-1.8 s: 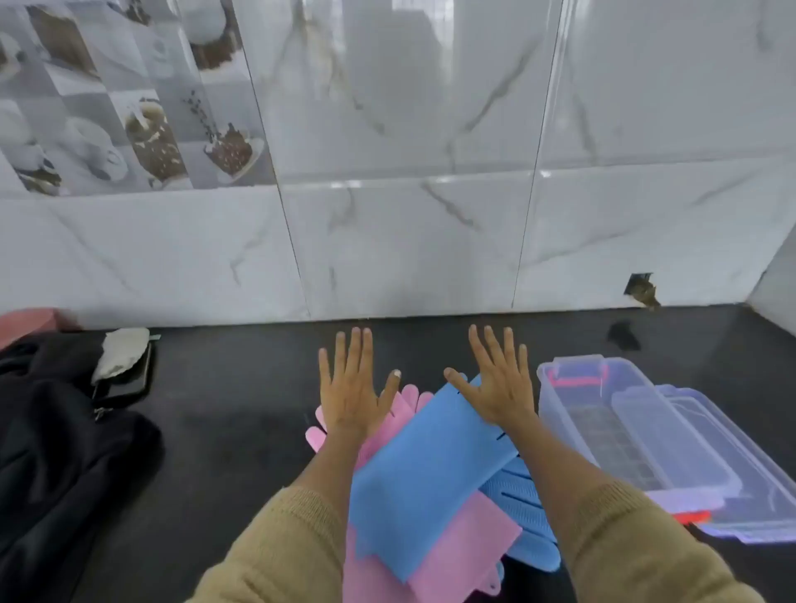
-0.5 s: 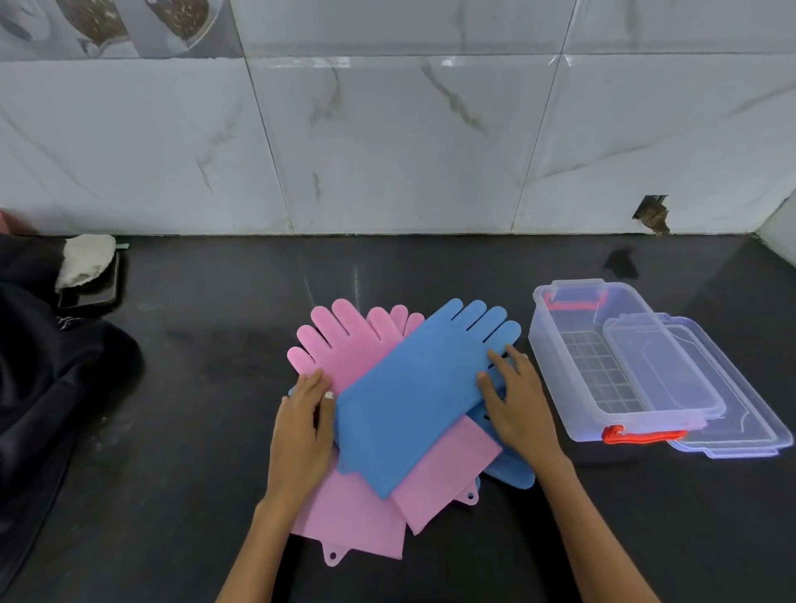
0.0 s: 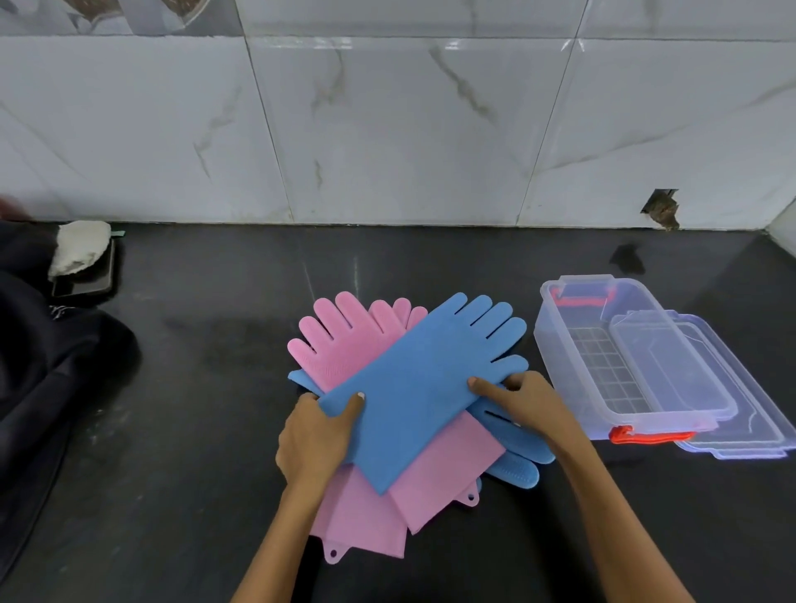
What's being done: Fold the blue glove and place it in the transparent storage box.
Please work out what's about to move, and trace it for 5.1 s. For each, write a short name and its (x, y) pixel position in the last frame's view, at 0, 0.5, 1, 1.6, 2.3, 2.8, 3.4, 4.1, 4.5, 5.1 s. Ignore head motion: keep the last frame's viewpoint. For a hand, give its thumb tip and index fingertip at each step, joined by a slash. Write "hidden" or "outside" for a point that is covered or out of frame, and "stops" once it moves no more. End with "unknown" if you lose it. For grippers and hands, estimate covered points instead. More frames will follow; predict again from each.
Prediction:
blue silicone glove: (420, 385) (411, 370) (289, 379) (181, 398) (199, 402) (346, 410) (477, 406) (566, 406) (574, 407) (551, 403)
blue silicone glove: (498, 441) (485, 422) (350, 429) (245, 448) (239, 428) stops
pink silicone glove: (392, 410) (390, 406) (268, 428) (142, 464) (153, 450) stops
pink silicone glove: (363, 491) (346, 471) (203, 515) (39, 586) (90, 547) stops
left hand: (356, 390)/(328, 410) (365, 367)/(352, 362) (236, 397)/(227, 391) (115, 427)/(65, 460) (128, 426)/(127, 452) (455, 535)/(441, 472) (543, 555)/(538, 504) (651, 567)/(647, 523) (574, 502)/(559, 482) (282, 429)/(273, 422)
right hand: (468, 378)/(504, 401) (454, 363)/(455, 363) (331, 369)/(337, 359) (221, 393)/(239, 378) (334, 341)/(335, 347) (332, 342)/(339, 353) (475, 327)/(480, 318) (556, 335)/(562, 323) (514, 326)/(518, 297) (259, 373)/(264, 382)

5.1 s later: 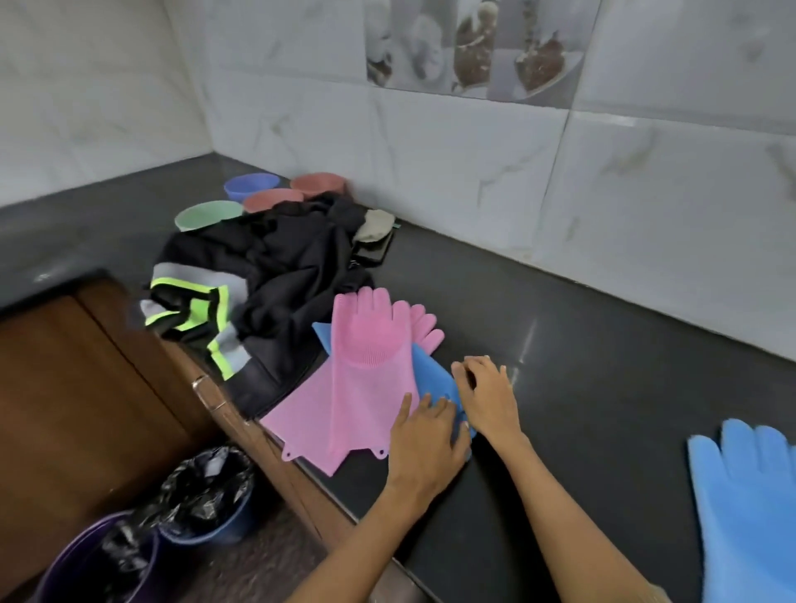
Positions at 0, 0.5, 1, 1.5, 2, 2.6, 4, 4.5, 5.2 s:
blue silicone glove: (752, 535) (752, 535) (752, 535) (752, 535) (752, 535) (752, 535) (752, 535) (752, 535) outside
blue silicone glove: (432, 379) (464, 383) (476, 394) (500, 397) (518, 402) (541, 388) (595, 448) (600, 471) (610, 455)
pink silicone glove: (371, 373) (371, 373) (371, 373) (371, 373) (437, 395) (391, 391) (382, 382) stops
left hand: (462, 418)/(453, 410) (516, 442)/(480, 388) (431, 429)/(417, 373) (460, 402)/(453, 358) (466, 325)/(443, 335) (417, 364)/(412, 344) (546, 399)/(539, 406) (542, 416)/(533, 417) (750, 542)/(736, 494)
right hand: (458, 367)/(455, 376) (480, 373)/(487, 392) (514, 384)/(520, 396) (551, 394)/(570, 399) (568, 409)/(582, 414) (657, 377)/(667, 351) (650, 447)/(646, 460) (649, 464)/(644, 477) outside

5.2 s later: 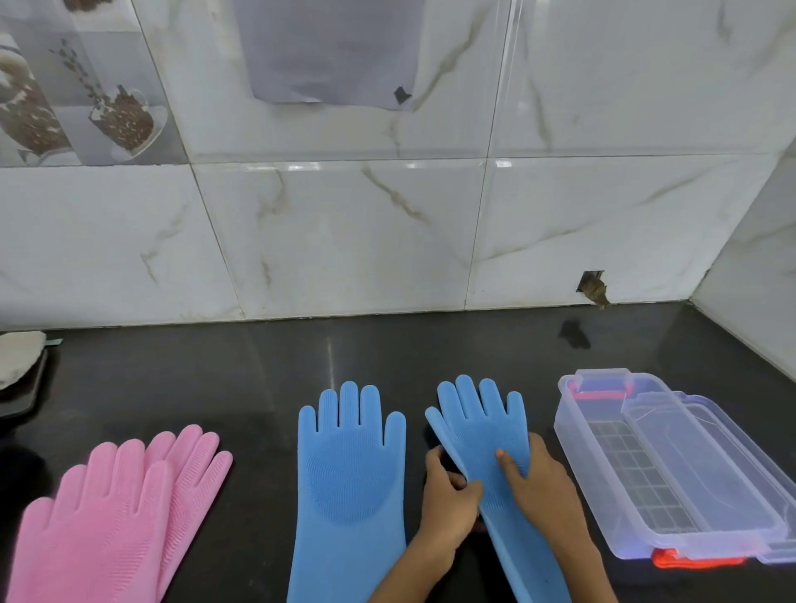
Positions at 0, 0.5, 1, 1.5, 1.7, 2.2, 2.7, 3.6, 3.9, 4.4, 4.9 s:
blue silicone glove: (501, 485) (417, 473) (362, 520) (351, 526) (352, 528) (351, 534) (378, 537) (392, 531) (392, 529) (392, 528) (380, 449)
blue silicone glove: (348, 510) (348, 510) (348, 510) (348, 510) (348, 510) (346, 555) (373, 559) (388, 552) (389, 549) (390, 544) (376, 451)
left hand: (479, 485)/(460, 449) (380, 461)/(385, 396) (321, 493)/(314, 495) (304, 495)/(299, 508) (304, 498)/(299, 509) (304, 509)/(301, 515) (326, 510)/(326, 513) (331, 524)/(349, 492) (322, 527)/(357, 494) (308, 581)/(341, 545) (340, 471)/(330, 498)
right hand: (499, 449)/(514, 440) (427, 421)/(431, 392) (406, 476)/(407, 476) (395, 477)/(403, 478) (396, 469)/(405, 475) (394, 483)/(404, 489) (422, 475)/(438, 510) (448, 504)/(420, 489) (472, 517)/(435, 499) (463, 513)/(433, 507) (426, 451)/(436, 464)

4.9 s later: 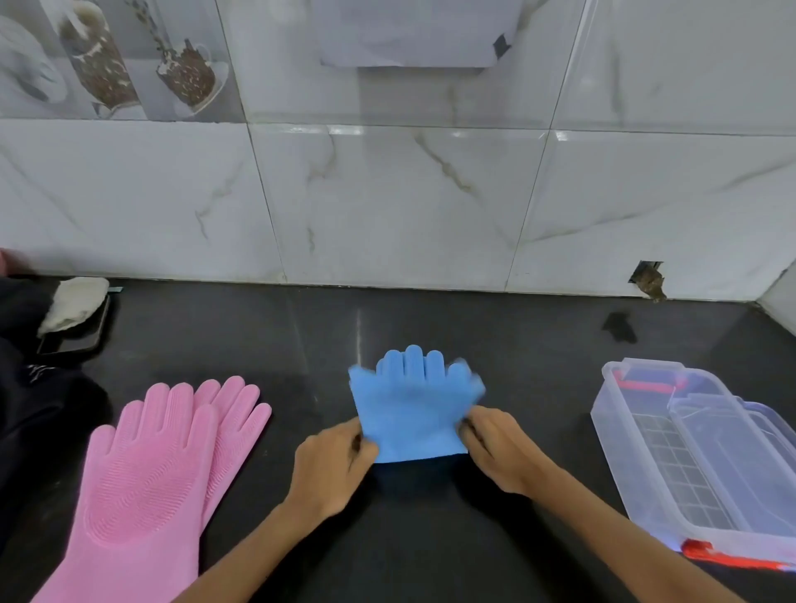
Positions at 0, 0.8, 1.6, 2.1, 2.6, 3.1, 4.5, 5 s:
blue silicone glove: (414, 416) (403, 397) (399, 410) (397, 435) (457, 419) (732, 425) (447, 371) (449, 375)
blue silicone glove: (414, 416) (403, 396) (399, 409) (397, 436) (458, 421) (735, 426) (447, 372) (449, 375)
left hand: (373, 434)/(362, 458) (370, 438)/(368, 442) (382, 387)/(377, 396) (372, 404)/(363, 418) (427, 381)/(420, 384) (684, 379)/(661, 379) (427, 369)/(419, 325) (437, 401)/(422, 357)
right hand: (458, 425)/(467, 439) (449, 392)/(462, 426) (426, 396)/(430, 408) (434, 402)/(429, 395) (499, 388)/(512, 367) outside (477, 367)/(484, 318) unknown

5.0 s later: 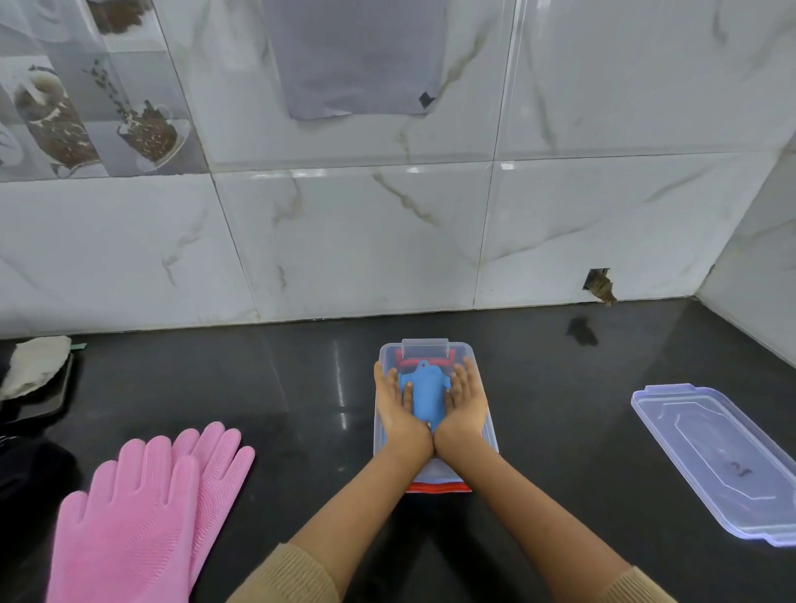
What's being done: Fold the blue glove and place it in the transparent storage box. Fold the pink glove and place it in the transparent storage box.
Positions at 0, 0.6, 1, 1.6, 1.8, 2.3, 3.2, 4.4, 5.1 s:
blue silicone glove: (428, 395) (429, 411) (449, 414) (609, 439) stops
blue silicone glove: (428, 395) (429, 411) (449, 414) (609, 439) stops
pink silicone glove: (123, 565) (123, 565) (123, 565) (123, 565) (123, 565) (123, 565) (151, 595) (355, 509) (320, 497)
pink silicone glove: (223, 483) (223, 483) (223, 483) (223, 483) (223, 483) (223, 483) (223, 483) (223, 483) (152, 552)
transparent storage box with red handles: (433, 416) (432, 416) (454, 419) (618, 451) (612, 446) stops
left hand: (420, 422)/(401, 381) (385, 365)/(378, 359) (427, 420)/(422, 380) (583, 423)/(572, 400) (542, 405)/(510, 379) (253, 472)/(221, 441) (98, 585)/(89, 566) (293, 462)/(257, 447) (258, 457)/(228, 442)

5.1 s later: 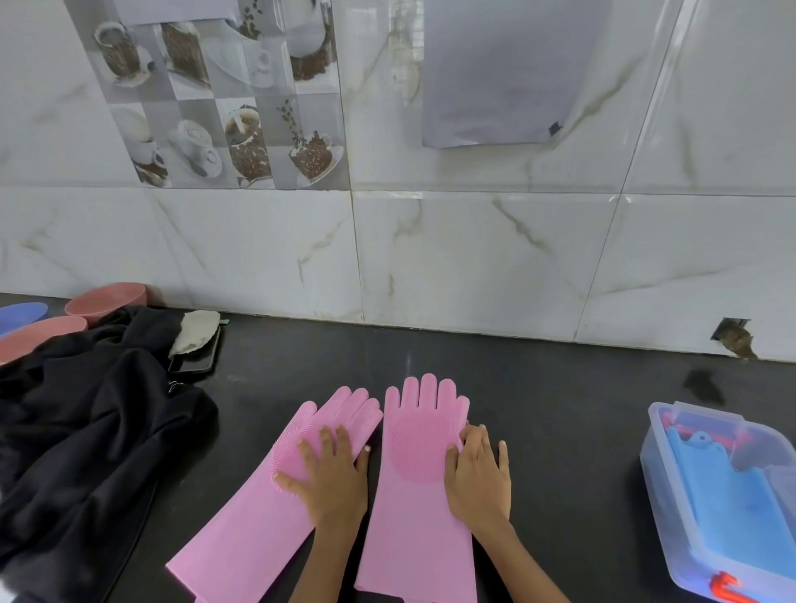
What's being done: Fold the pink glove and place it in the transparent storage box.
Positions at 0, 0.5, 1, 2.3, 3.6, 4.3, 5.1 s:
pink silicone glove: (420, 491) (420, 491) (420, 491) (420, 491) (420, 491) (386, 481) (485, 481)
pink silicone glove: (280, 497) (351, 481) (522, 502) (524, 503) (486, 499) stops
left hand: (362, 441)/(335, 422) (370, 401)/(375, 400) (511, 452)/(514, 437) (476, 450)/(470, 439) (391, 433)/(394, 442) (358, 438)/(351, 431) (445, 444)/(443, 434)
right hand: (458, 443)/(462, 429) (419, 429)/(417, 414) (540, 449)/(531, 441) (549, 452)/(546, 436) (463, 457)/(449, 446) (405, 442)/(411, 450) (526, 451)/(521, 456)

